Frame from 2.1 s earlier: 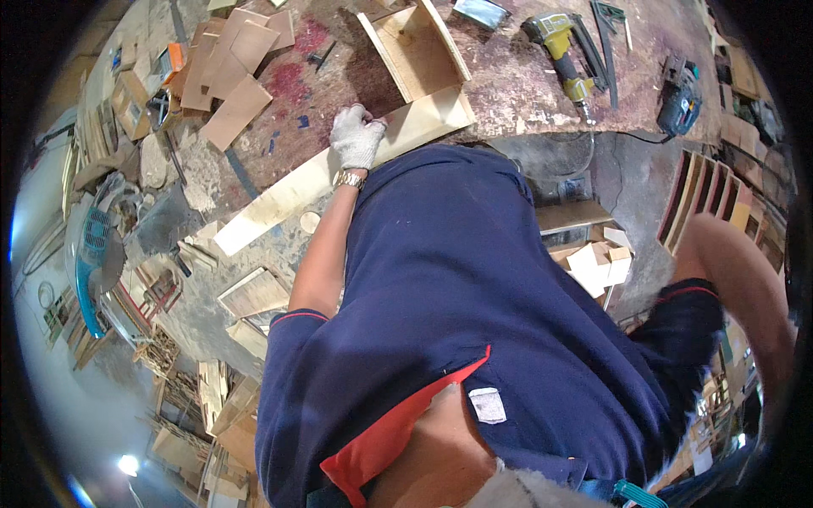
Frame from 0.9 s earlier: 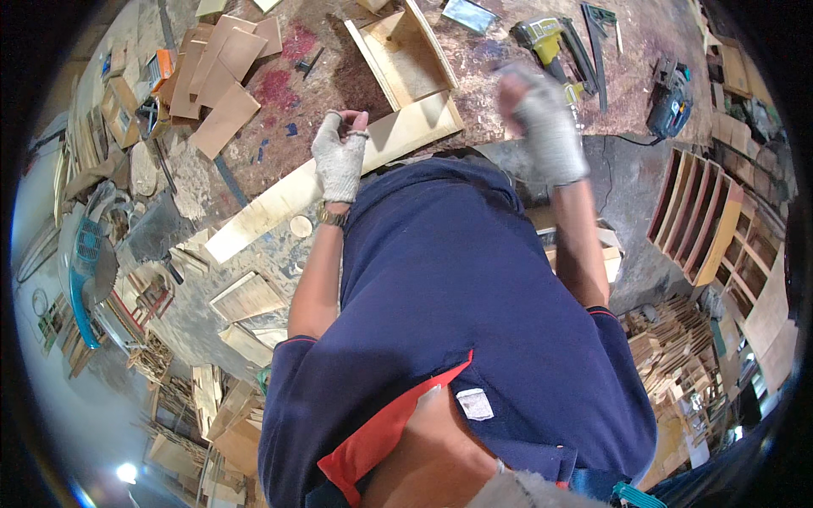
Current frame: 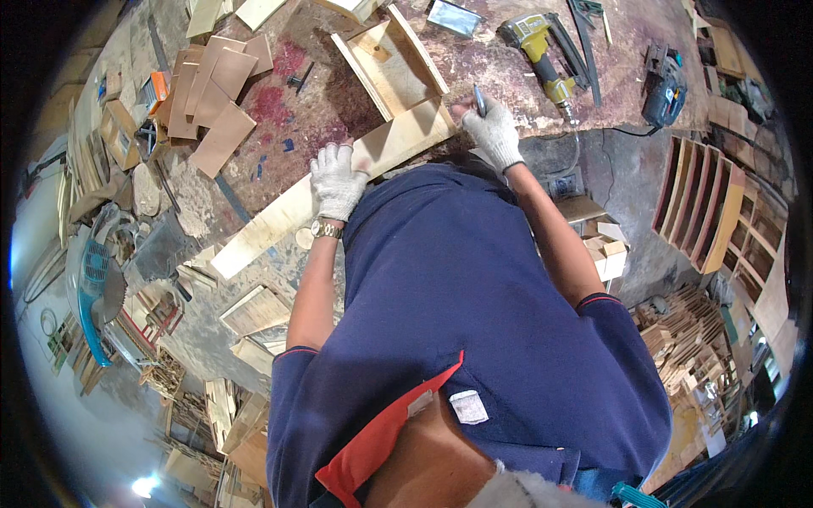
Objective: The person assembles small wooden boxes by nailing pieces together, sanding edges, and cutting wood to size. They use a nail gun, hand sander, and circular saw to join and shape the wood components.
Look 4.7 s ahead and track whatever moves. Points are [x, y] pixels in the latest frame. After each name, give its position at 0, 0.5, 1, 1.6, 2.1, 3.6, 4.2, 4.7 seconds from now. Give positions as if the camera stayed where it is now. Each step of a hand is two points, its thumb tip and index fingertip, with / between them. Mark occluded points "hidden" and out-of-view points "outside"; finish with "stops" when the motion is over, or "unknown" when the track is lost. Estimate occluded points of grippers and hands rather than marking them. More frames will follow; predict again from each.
blue pen: [480, 102] [459, 81] [459, 75] [419, 88] [405, 85] [403, 79] [405, 80] [414, 91]
left hand: [364, 163]/[346, 141] [381, 175]/[359, 135] stops
right hand: [453, 107]/[461, 103] [448, 90]/[452, 97] [450, 85]/[450, 74] [403, 94]/[405, 93] [397, 97]/[403, 95] [393, 92]/[404, 96] [395, 93]/[404, 96] [404, 99]/[414, 106]

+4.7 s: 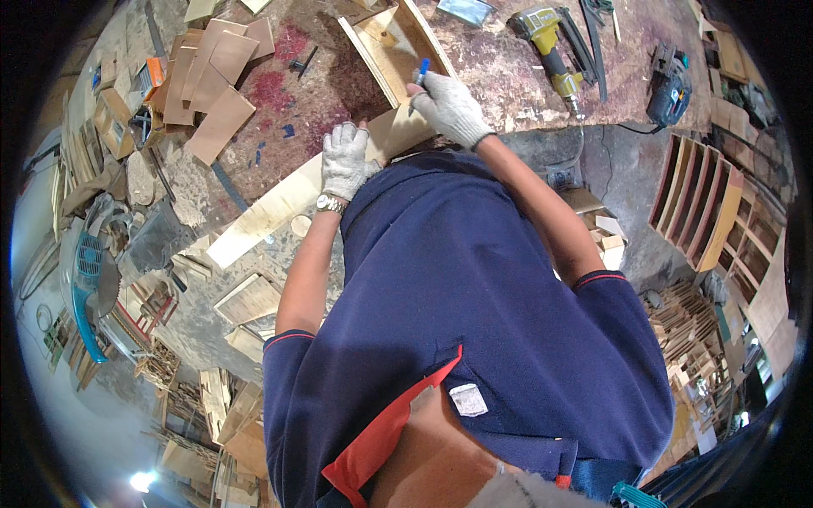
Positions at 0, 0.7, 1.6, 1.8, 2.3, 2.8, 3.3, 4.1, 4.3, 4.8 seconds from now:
long pale plywood strip: [328, 170] [332, 167] [332, 165] [331, 168] [370, 180] [219, 287] [228, 290] [194, 305] [167, 284] [144, 322]
blue pen: [420, 79] [500, 101] [497, 96] [500, 98] [558, 70] [384, 184] [227, 323] [209, 344] [195, 334] [168, 341]
left hand: [383, 157]/[362, 123] [381, 153]/[352, 119] [370, 144]/[345, 141] [371, 146]/[346, 150] [375, 184]/[349, 187] [270, 312]/[265, 299] [268, 385]/[251, 372] [208, 362]/[198, 353] [193, 355]/[185, 348] [173, 350]/[169, 343]
right hand: [410, 86]/[420, 94] [489, 99]/[494, 110] [485, 95]/[490, 109] [490, 96]/[493, 107] [545, 66]/[538, 74] [361, 166]/[353, 166] [203, 304]/[231, 322] [190, 327]/[211, 332] [176, 308]/[190, 317] [156, 332]/[167, 337]

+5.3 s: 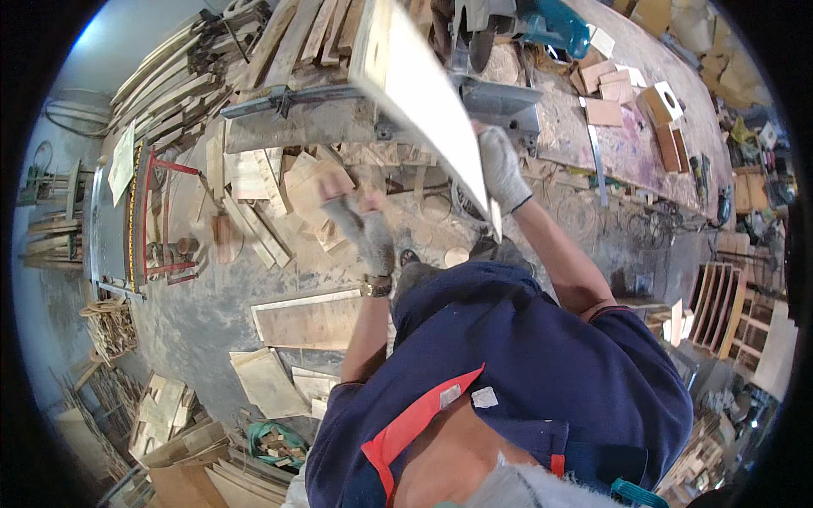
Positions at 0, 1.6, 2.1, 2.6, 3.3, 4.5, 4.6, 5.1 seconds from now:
long pale plywood strip: [432, 108] [528, 107] [520, 107] [515, 108] [523, 112] [517, 116] stops
teal miter saw head: [527, 23] [527, 23] [527, 23] [527, 23] [512, 88] [511, 95] stops
left hand: [372, 191]/[321, 179] [424, 125]/[424, 106] [436, 126]/[433, 107] [442, 125]/[436, 107] [444, 120]/[433, 107] stops

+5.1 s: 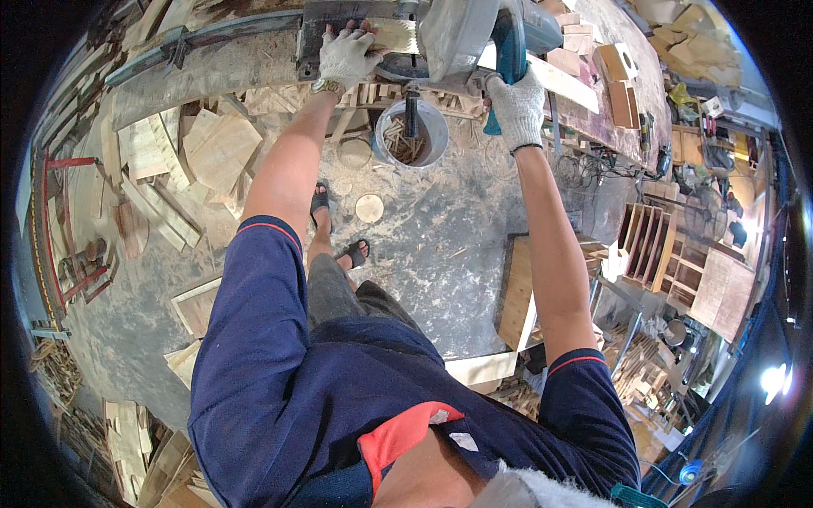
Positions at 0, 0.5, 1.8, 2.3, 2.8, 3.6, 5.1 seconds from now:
long pale plywood strip: [489, 56] [488, 55] [485, 58] [484, 58] [483, 58] [509, 60] [481, 63]
teal miter saw head: [480, 36] [480, 35] [479, 42] [477, 43] [476, 44] [491, 22] outside
small cut plywood piece: hidden hidden hidden hidden hidden [392, 45] [374, 52]
left hand: [381, 52]/[369, 35] [385, 51]/[370, 35] [387, 50]/[377, 42] [387, 51]/[375, 42] [386, 50]/[372, 38] [387, 63]/[373, 41] [359, 73]/[353, 39]
right hand: [490, 76]/[501, 76] [492, 75]/[502, 75] [487, 78]/[499, 80] [486, 81]/[497, 81] [484, 81]/[495, 82] [513, 71]/[520, 69] [492, 73]/[493, 74]

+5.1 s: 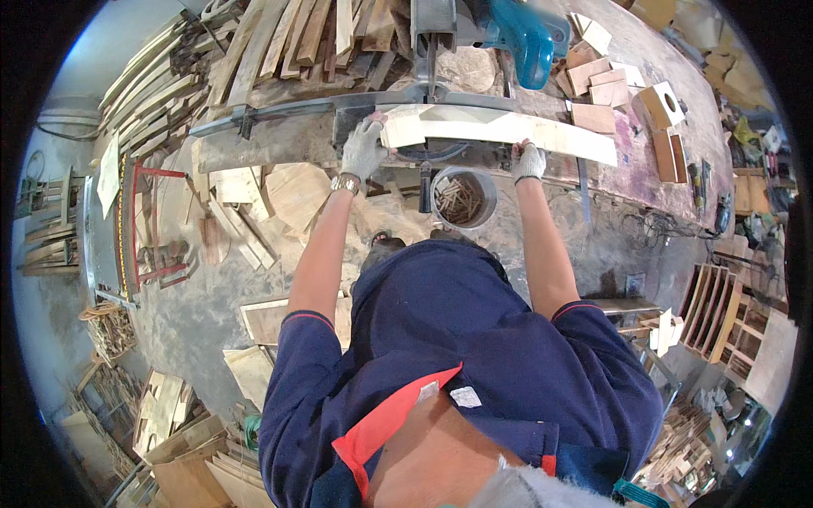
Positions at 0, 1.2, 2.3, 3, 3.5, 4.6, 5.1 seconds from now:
long pale plywood strip: [514, 128] [489, 121] [493, 124] [545, 136] [546, 137] [554, 137] [554, 137]
teal miter saw head: [502, 32] [502, 32] [498, 44] [483, 107] [479, 111] [475, 128] [458, 98]
small cut plywood piece: [403, 130] [414, 118] [413, 118] [420, 116] [421, 118] [419, 121] [413, 124]
left hand: [392, 150]/[383, 119] [401, 135]/[397, 127] [403, 133]/[399, 124] [410, 136]/[405, 127] [411, 136]/[407, 129] [408, 141]/[405, 130] [407, 145]/[396, 133]
right hand: [526, 137]/[527, 139] [429, 140]/[435, 119] [530, 18]/[539, 25] [491, 170]/[511, 162] [489, 172]/[508, 166] [485, 181]/[501, 176] [490, 139]/[508, 130]

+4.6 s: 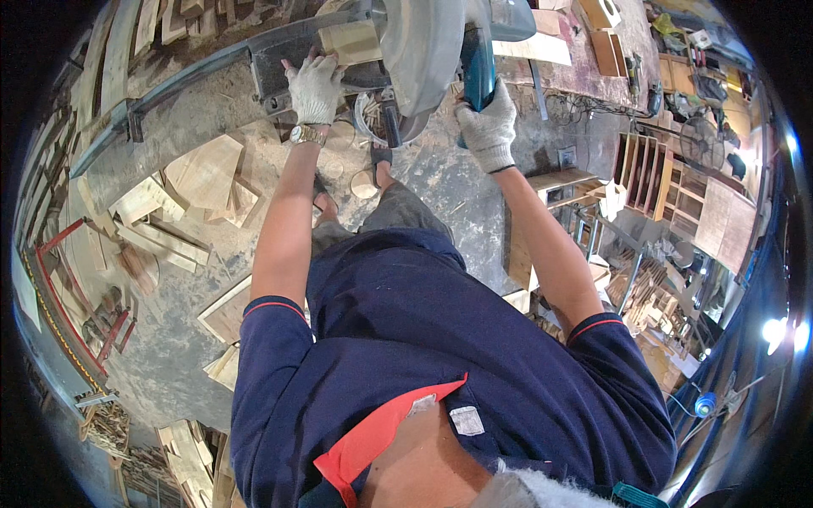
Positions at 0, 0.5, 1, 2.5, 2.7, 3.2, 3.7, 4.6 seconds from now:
long pale plywood strip: [521, 46] [521, 46] [521, 46] [455, 36] [444, 37] [455, 40] [464, 38] [473, 40]
teal miter saw head: [447, 44] [467, 18] outside stops
small cut plywood piece: [349, 43] [345, 48] [334, 64] [327, 72] [324, 62] [332, 49] [322, 48] [322, 44]
left hand: [340, 68]/[333, 57] [342, 73]/[324, 63] [345, 91]/[307, 59] [336, 97]/[302, 58] [322, 85]/[297, 53] [318, 71]/[303, 57] [304, 70]/[288, 55] [302, 63]/[283, 58]
right hand: [460, 101]/[475, 92] [485, 61]/[499, 48] [420, 38]/[421, 35] [442, 43]/[440, 42] [449, 43]/[443, 47] [414, 49]/[421, 48] [342, 67]/[336, 50] [346, 72]/[343, 53]

